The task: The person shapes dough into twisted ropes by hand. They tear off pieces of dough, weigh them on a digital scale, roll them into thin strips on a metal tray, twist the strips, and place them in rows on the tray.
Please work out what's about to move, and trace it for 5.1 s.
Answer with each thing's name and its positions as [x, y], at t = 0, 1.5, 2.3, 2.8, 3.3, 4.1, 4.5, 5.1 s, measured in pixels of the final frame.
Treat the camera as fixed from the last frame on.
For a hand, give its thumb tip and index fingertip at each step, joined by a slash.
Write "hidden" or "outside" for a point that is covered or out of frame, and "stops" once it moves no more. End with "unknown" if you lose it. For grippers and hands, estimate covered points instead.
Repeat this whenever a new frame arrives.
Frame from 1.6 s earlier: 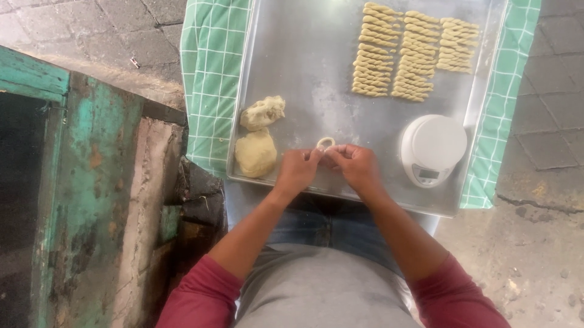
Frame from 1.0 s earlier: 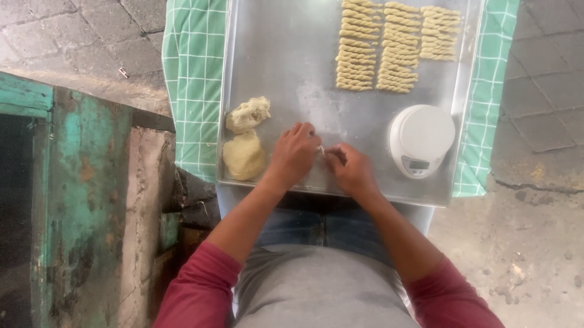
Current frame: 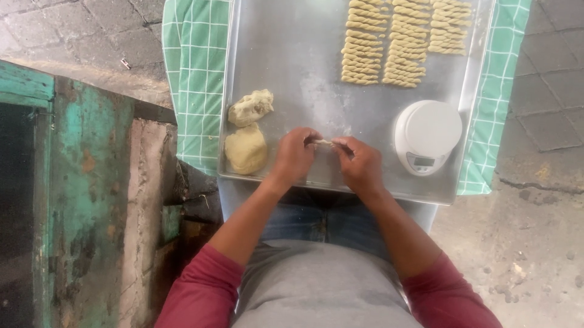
twisted dough strip: [323, 142] [323, 142] [321, 148] [320, 150] [319, 151] [445, 62] stops
left hand: [313, 144]/[319, 135] [312, 143]/[311, 144] [310, 149]/[308, 149] [309, 151]/[306, 152] [309, 153]/[307, 150] [424, 59]/[427, 62] [424, 61]/[422, 58] [255, 56]/[247, 38]
right hand: [333, 145]/[335, 141] [332, 144]/[334, 141] [334, 145]/[333, 143] [330, 148]/[336, 146] [330, 151]/[333, 154] [461, 67]/[459, 62] [455, 58]/[457, 60] [474, 73]/[502, 45]

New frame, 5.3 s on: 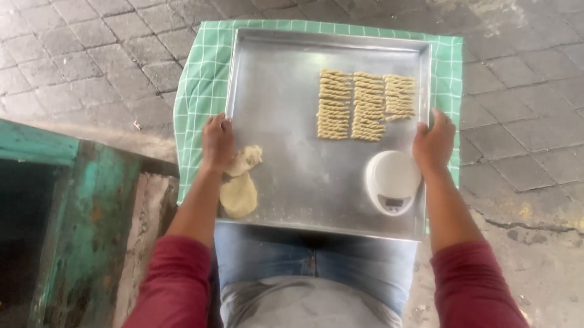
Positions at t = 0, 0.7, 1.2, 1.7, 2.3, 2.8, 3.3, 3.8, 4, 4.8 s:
rough dough lump: [245, 159] [245, 159] [245, 159] [254, 154] [253, 152] [278, 163] [270, 158] [237, 156] stops
small dough piece: hidden hidden hidden hidden hidden hidden [282, 181] [308, 188] [310, 192] [305, 191]
left hand: [228, 120]/[228, 117] [221, 121]/[229, 121] [266, 164]/[255, 146] [262, 155]/[253, 147] [269, 146]/[259, 153] [280, 162]/[278, 159] [270, 149]/[269, 150] [271, 158]/[269, 146] [312, 194]/[312, 183] [308, 188]/[306, 189]
right hand: [423, 125]/[434, 110] [420, 120]/[433, 115] [421, 120]/[431, 113] [421, 119]/[430, 113] [422, 119]/[431, 113] [272, 168]/[279, 153] [282, 181]/[282, 177] [309, 190]/[311, 182] stops

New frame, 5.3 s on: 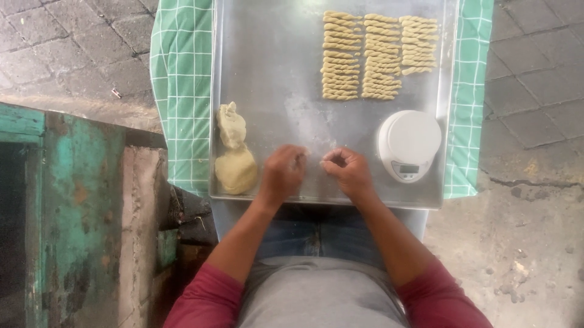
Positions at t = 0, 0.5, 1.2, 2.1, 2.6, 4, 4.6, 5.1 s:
rough dough lump: [231, 126] [231, 126] [231, 126] [231, 126] [231, 126] [231, 113] [231, 116] [231, 119]
small dough piece: [324, 163] [425, 135] [417, 136] [417, 136] [417, 136] [369, 138] [327, 155] [324, 156]
left hand: [304, 153]/[307, 154] [306, 150]/[308, 147] [316, 162]/[313, 159] [318, 162]/[319, 158] [313, 161]/[311, 157] [238, 122]/[241, 125] [233, 122]/[234, 124] [257, 137]/[238, 130]
right hand: [323, 162]/[324, 158] [426, 132]/[428, 130] [312, 172]/[318, 162] [324, 160]/[323, 156] [327, 169]/[329, 165] [374, 140]/[376, 139] [332, 151]/[331, 150] [329, 154]/[329, 151]

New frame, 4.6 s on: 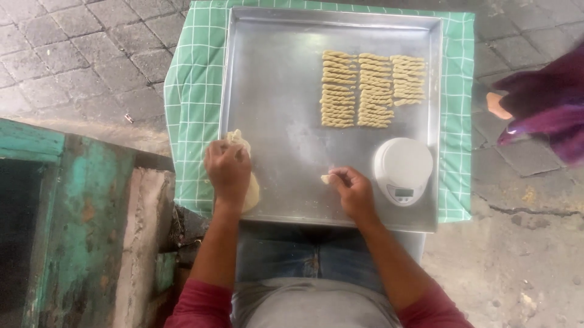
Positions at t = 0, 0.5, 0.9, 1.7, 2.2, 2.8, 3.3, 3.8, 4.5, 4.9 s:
left hand: [239, 147]/[240, 149] [260, 161]/[243, 155] [245, 156]/[241, 150] [247, 149]/[242, 139] [312, 182]/[313, 175] [324, 183]/[324, 180] [326, 184]/[327, 178] [327, 190]/[325, 186] [325, 186]/[324, 179] [329, 188]/[328, 179]
right hand: [330, 176]/[330, 174] [328, 178]/[328, 176] [328, 178]/[328, 177] [327, 177]/[327, 175] [329, 174]/[329, 171] [325, 178]/[322, 177] [327, 180]/[318, 184] [321, 186]/[314, 191] [318, 182]/[315, 187] [326, 177]/[319, 188]

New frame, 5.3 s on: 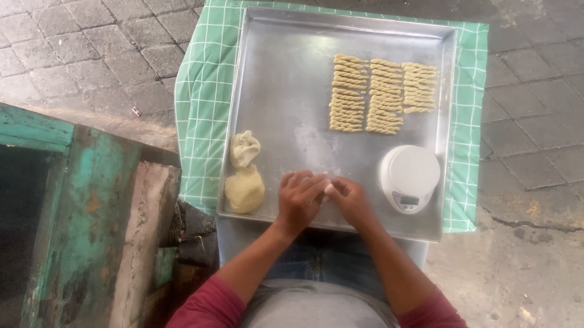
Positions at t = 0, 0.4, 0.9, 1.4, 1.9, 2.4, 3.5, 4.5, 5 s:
small dough piece: [328, 189] [332, 186] [332, 186] [328, 187] [328, 178] [308, 156] hidden hidden hidden
left hand: [328, 186]/[329, 181] [334, 188]/[335, 179] [331, 186]/[332, 179] [334, 188]/[329, 184] [317, 177]/[312, 160] [241, 87]/[235, 92] [236, 85]/[239, 99] stops
right hand: [323, 184]/[320, 188] [332, 183]/[322, 185] [330, 182]/[324, 188] [325, 184]/[324, 189] [333, 176]/[327, 171] [312, 163]/[308, 147] [277, 166]/[286, 134] [276, 149]/[282, 125] [257, 105]/[266, 82]

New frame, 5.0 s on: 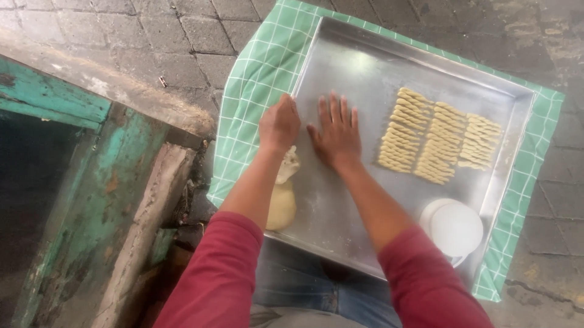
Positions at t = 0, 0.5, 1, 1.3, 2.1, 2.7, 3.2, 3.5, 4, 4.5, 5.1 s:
small dough piece: hidden hidden hidden hidden hidden hidden hidden [341, 137] [324, 155] [331, 150] [339, 144]
right hand: [308, 124]/[322, 101] [312, 166]/[326, 139] [306, 160]/[316, 132] [301, 155]/[310, 126] [312, 114]/[319, 89] [307, 138]/[312, 109] [303, 171]/[310, 138] [313, 105]/[318, 76] [314, 156]/[325, 124] [310, 137]/[320, 108] [333, 107]/[331, 89]

